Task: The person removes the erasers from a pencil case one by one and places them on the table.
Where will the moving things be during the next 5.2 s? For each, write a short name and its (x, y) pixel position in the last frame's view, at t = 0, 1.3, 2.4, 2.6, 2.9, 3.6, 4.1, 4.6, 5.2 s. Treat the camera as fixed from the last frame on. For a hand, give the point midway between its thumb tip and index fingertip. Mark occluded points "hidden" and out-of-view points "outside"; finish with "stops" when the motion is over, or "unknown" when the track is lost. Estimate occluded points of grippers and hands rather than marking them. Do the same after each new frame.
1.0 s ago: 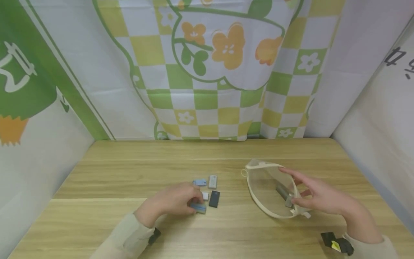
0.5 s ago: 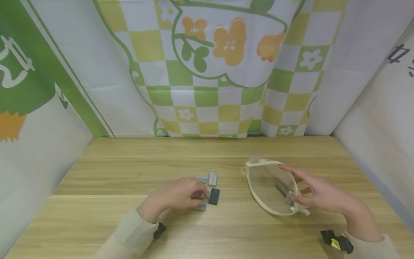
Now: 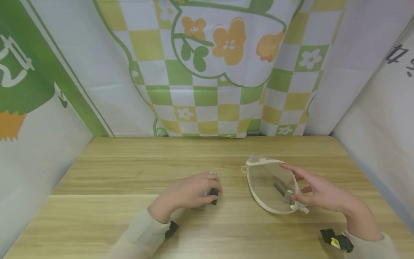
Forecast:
left hand: (214, 193) (261, 187) (277, 184) (278, 186) (281, 188) (280, 190) (280, 191) (278, 191) (275, 191)

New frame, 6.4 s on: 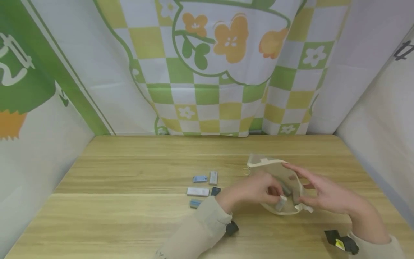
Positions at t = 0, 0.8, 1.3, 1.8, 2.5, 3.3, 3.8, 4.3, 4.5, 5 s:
small white eraser in a pale sleeve: (281, 203) (271, 197) (265, 196) (258, 193) (241, 186) (225, 182) (211, 181) (203, 184) (200, 186) (194, 188)
left hand: (272, 197) (263, 191) (257, 190) (250, 188) (234, 181) (217, 178) (204, 177) (196, 181) (194, 182) (187, 184)

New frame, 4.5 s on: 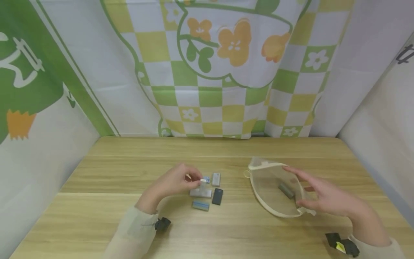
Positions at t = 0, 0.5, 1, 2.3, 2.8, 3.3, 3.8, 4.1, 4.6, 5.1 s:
small white eraser in a pale sleeve: (202, 186) (197, 189) (192, 190) (186, 198) (185, 201) stops
left hand: (197, 182) (190, 185) (186, 186) (182, 193) (180, 194) (181, 193) (182, 194) (182, 194) (188, 183) (195, 181)

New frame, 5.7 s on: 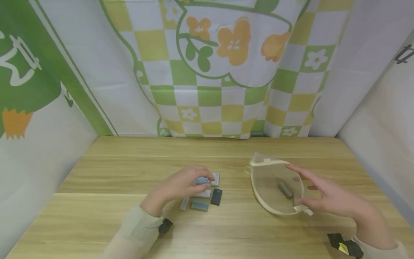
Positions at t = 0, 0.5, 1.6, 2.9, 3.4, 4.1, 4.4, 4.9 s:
left hand: (207, 182) (215, 183) (238, 184) (263, 191) (271, 192) (274, 192) (275, 191) (278, 192)

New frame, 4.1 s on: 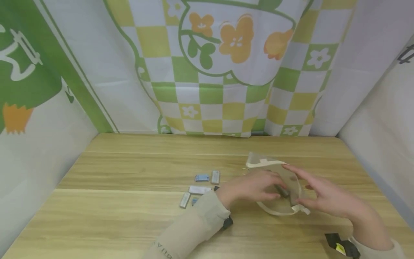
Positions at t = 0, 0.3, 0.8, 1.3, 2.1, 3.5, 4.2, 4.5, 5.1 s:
long gray eraser: (283, 191) (283, 191) (283, 191) (285, 191) (280, 194) (277, 203) (276, 203) (276, 204) (271, 200)
left hand: (275, 190) (276, 189) (278, 190) (279, 191) (273, 191) (265, 200) (267, 200) (266, 200) (261, 198)

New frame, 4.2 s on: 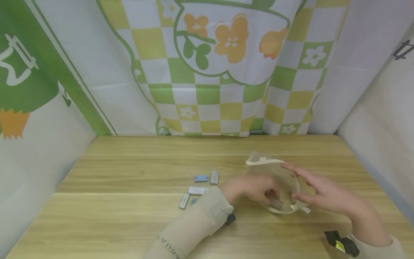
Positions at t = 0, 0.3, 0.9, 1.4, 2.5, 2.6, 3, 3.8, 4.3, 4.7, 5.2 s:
long gray eraser: (275, 202) (275, 203) (269, 199) (264, 200) (249, 200) (246, 199) (242, 200) (228, 198) (224, 200) (221, 204) (219, 207)
left hand: (266, 199) (265, 200) (260, 197) (255, 197) (242, 198) (240, 198) (236, 198) (222, 196) (218, 199) (216, 202) (214, 205)

